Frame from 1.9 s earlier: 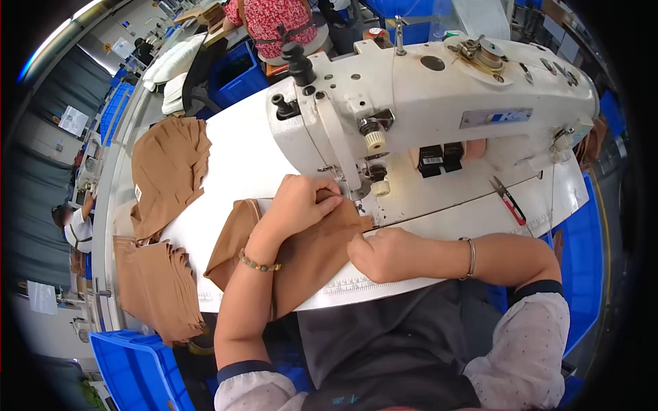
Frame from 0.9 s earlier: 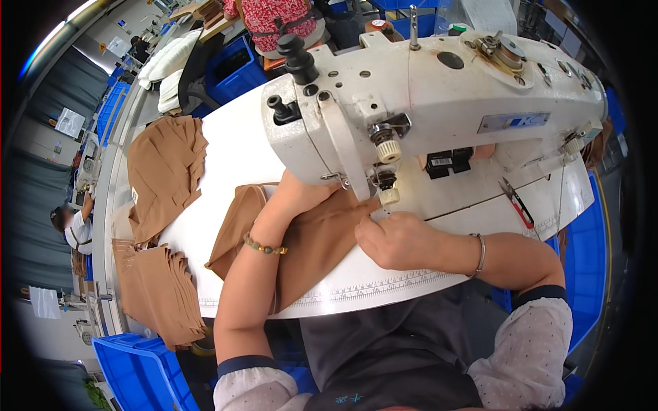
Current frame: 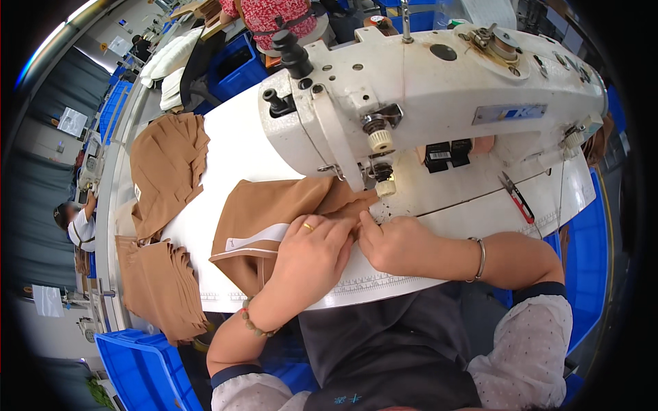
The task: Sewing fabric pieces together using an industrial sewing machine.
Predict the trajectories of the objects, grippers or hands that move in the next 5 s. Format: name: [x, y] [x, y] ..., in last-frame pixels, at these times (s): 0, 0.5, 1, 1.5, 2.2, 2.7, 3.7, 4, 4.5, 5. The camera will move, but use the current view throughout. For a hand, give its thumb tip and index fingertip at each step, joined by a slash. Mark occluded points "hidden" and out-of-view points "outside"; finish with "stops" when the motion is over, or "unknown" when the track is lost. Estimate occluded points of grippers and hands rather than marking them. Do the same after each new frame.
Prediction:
sewn brown fabric pouch: [276, 224] [280, 221] [268, 209] [266, 208] [259, 195] [257, 197] [300, 269] [305, 289] [348, 258] [376, 261]
left hand: [342, 244]/[349, 224] [344, 226]/[357, 200] [337, 209]/[350, 187] [348, 214]/[353, 186] [343, 183]/[334, 177] [340, 186]/[336, 177] [247, 278]/[241, 263] [249, 277]/[239, 266] [255, 239]/[237, 237] [252, 238]/[227, 224]
right hand: [374, 241]/[370, 227] [374, 243]/[372, 228] [371, 217]/[376, 215] [375, 221]/[370, 210] [371, 210]/[375, 208] [374, 210]/[377, 208] [336, 256]/[332, 251] [359, 265]/[361, 259] [446, 234]/[447, 233] [365, 306]/[359, 290]

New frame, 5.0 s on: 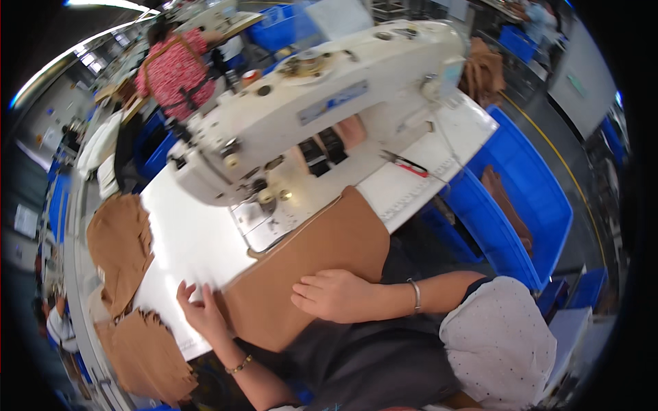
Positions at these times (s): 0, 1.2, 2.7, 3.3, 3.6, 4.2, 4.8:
brown fabric panel with white logo patch: [118, 247] [118, 247] [221, 274] [230, 288] [234, 285] [249, 227] [188, 259]
plain brown fabric panel: [142, 354] [142, 354] [142, 354] [136, 362] [132, 349] [222, 302] [232, 288]
left hand: [204, 287]/[181, 281] [211, 288]/[207, 286] [242, 313]/[238, 312] [157, 348]/[156, 350] [142, 327]/[147, 329] [237, 245]/[226, 241] [262, 234]/[252, 227]
right hand: [312, 306]/[300, 294] [495, 220]/[488, 207] [295, 290]/[273, 271] [292, 300]/[276, 275] [292, 302]/[268, 272] [287, 312]/[273, 280] [292, 320]/[283, 290]

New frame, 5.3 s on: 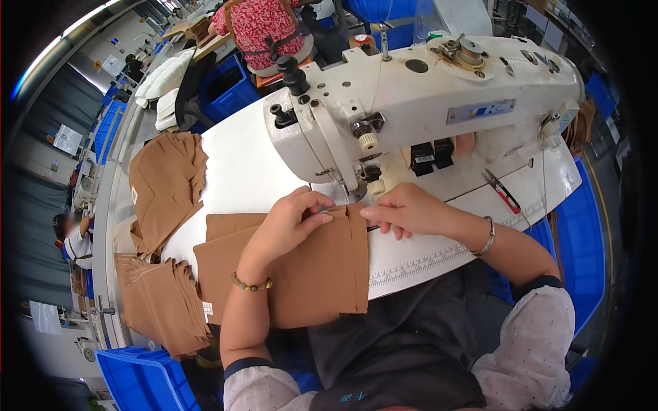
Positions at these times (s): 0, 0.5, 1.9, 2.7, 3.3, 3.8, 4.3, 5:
brown fabric panel with white logo patch: [236, 224] [230, 227] [239, 223] [239, 224] [240, 224] [236, 225] [205, 267] [238, 232]
plain brown fabric panel: [288, 269] [294, 264] [304, 264] [295, 264] [291, 264] [289, 265] [284, 296] [291, 287]
left hand: [328, 219]/[325, 207] [320, 219]/[315, 212] [337, 222]/[329, 220] [336, 227]/[335, 220] [344, 222]/[338, 220] [335, 212]/[330, 209] [254, 224]/[255, 229] [331, 209]/[328, 208]
right hand: [364, 218]/[377, 226] [350, 216]/[344, 217] [346, 227]/[345, 228] [348, 232]/[353, 235] [350, 234]/[354, 234] [346, 248]/[343, 235] [321, 299]/[341, 288] [329, 297]/[351, 300]

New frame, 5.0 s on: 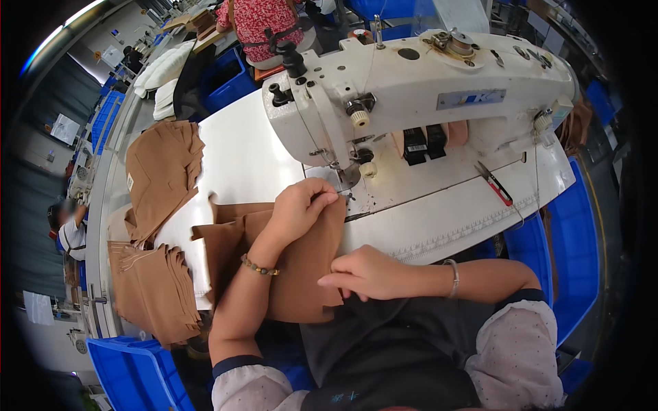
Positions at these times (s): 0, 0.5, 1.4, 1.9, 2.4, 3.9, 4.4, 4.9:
brown fabric panel with white logo patch: [236, 213] [238, 200] stops
plain brown fabric panel: [288, 262] [285, 253] [286, 252] [287, 251] [288, 250] stops
left hand: [328, 195]/[326, 194] [342, 186]/[341, 190] [341, 191]/[337, 193] [341, 195]/[332, 194] [340, 194]/[332, 194] [338, 182]/[333, 168] [338, 179]/[332, 169] [334, 187]/[322, 179]
right hand: [323, 281]/[346, 286] [363, 213]/[359, 208] [362, 216]/[357, 206] [365, 218]/[356, 205] [364, 219]/[357, 207] [366, 206]/[359, 197] [364, 206]/[363, 201] [364, 223]/[366, 215]

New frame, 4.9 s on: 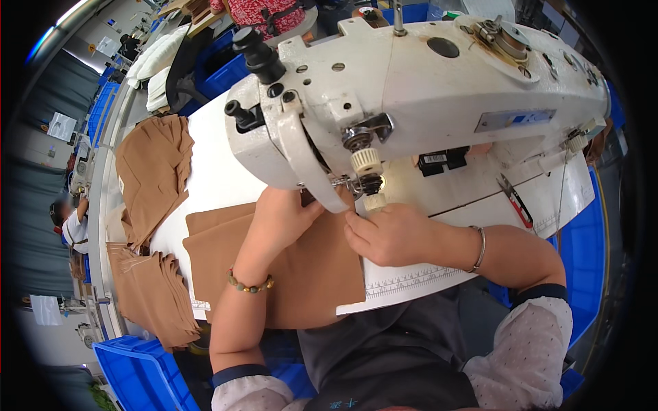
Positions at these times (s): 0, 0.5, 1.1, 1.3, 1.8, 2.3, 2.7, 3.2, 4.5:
brown fabric panel with white logo patch: [220, 217] [221, 219] [216, 215] [194, 218] [253, 193] [227, 209] [223, 214] [221, 211] [220, 206]
plain brown fabric panel: [284, 267] [286, 268] [284, 264] [283, 261] [276, 257] [267, 257] [265, 260] [261, 256] [271, 253]
left hand: [329, 196]/[316, 186] [326, 196]/[316, 188] [310, 190]/[302, 180] [273, 206]/[268, 192] [248, 201]/[243, 195] [334, 258]/[345, 241] [338, 253]/[350, 235] [335, 247]/[348, 226] [368, 227]/[380, 231]
right hand: [364, 238]/[366, 229] [365, 246]/[355, 235] [358, 229]/[363, 223] [364, 248]/[367, 241] [366, 257]/[355, 248] [367, 262]/[364, 250] [375, 258]/[366, 246] [373, 251]/[366, 237] [393, 260]/[392, 256]

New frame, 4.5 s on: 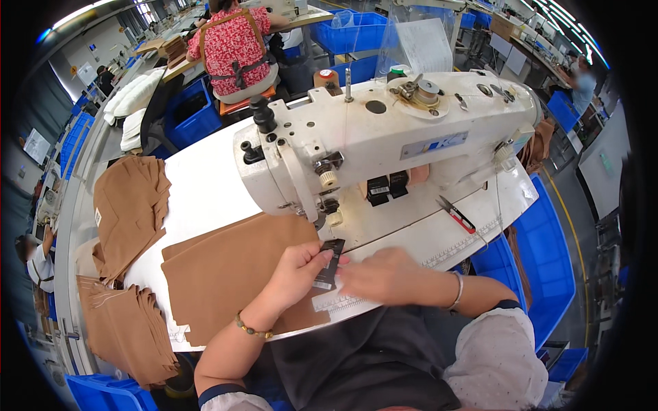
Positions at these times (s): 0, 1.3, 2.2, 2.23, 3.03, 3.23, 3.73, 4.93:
black care labels: [329, 263] [332, 266] [300, 243] [302, 242] [302, 241] [303, 244] [308, 262] [304, 247]
left hand: [329, 252]/[340, 256] [334, 265]/[335, 249] [293, 250]/[289, 238] [294, 248]/[289, 237] [291, 249]/[292, 241] [291, 252]/[291, 243] [309, 260]/[304, 258] [298, 242]/[293, 240]
right hand: [355, 278]/[353, 274] [385, 207]/[388, 206] [327, 243]/[341, 236] [326, 242]/[340, 236] [324, 240]/[337, 237] [325, 241]/[335, 237] [329, 268]/[329, 260] [336, 292]/[331, 280]

